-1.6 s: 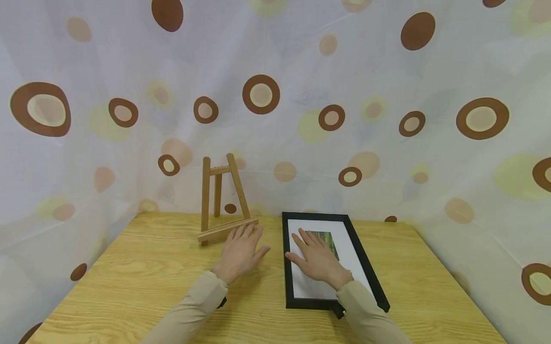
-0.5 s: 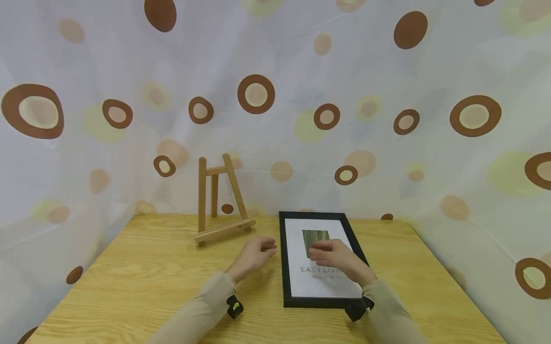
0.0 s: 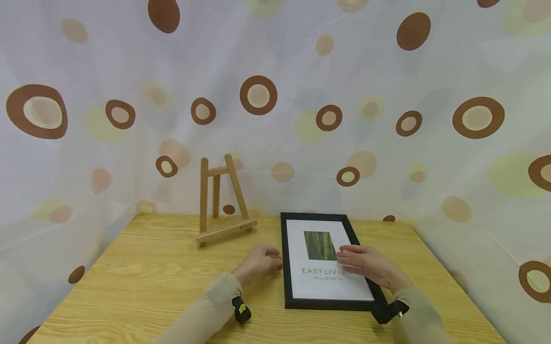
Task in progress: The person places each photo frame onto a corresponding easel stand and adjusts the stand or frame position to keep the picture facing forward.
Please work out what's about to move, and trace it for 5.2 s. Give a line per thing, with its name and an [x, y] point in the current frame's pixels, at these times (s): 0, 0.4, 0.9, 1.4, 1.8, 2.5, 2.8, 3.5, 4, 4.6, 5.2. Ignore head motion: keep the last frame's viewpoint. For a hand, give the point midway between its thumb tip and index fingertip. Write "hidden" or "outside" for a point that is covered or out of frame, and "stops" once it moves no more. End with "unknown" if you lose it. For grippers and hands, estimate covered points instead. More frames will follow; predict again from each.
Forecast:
black photo frame with forest print: [325, 255] [325, 255] [325, 255] [325, 255] [323, 254] [325, 254] [323, 255] [319, 242] [312, 231] [303, 227] [297, 219]
left hand: [287, 254] [286, 256] [287, 257] [286, 255] [286, 256] [290, 261] [290, 263] [285, 254] [276, 248] [270, 253] [265, 249]
right hand: [345, 247] [370, 249] [377, 256] [374, 262] [374, 262] [373, 267] [372, 269] [368, 261] [361, 253] [353, 251] [345, 252]

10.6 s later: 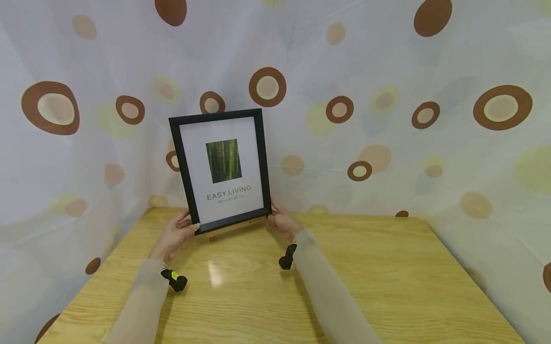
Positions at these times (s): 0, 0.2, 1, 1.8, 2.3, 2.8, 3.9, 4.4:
black photo frame with forest print: [226, 173] [224, 174] [228, 176] [250, 180] [259, 180] [274, 180] [289, 176] [292, 175]
small wooden easel: [236, 227] [236, 227] [237, 232] [252, 238] [261, 239] [273, 237] [287, 234] [289, 231]
left hand: [207, 215] [211, 219] [213, 222] [228, 222] [235, 223] [248, 221] [261, 215] [262, 214]
right hand: [276, 206] [277, 206] [274, 216] [293, 223] [303, 223] [313, 224] [328, 219] [329, 218]

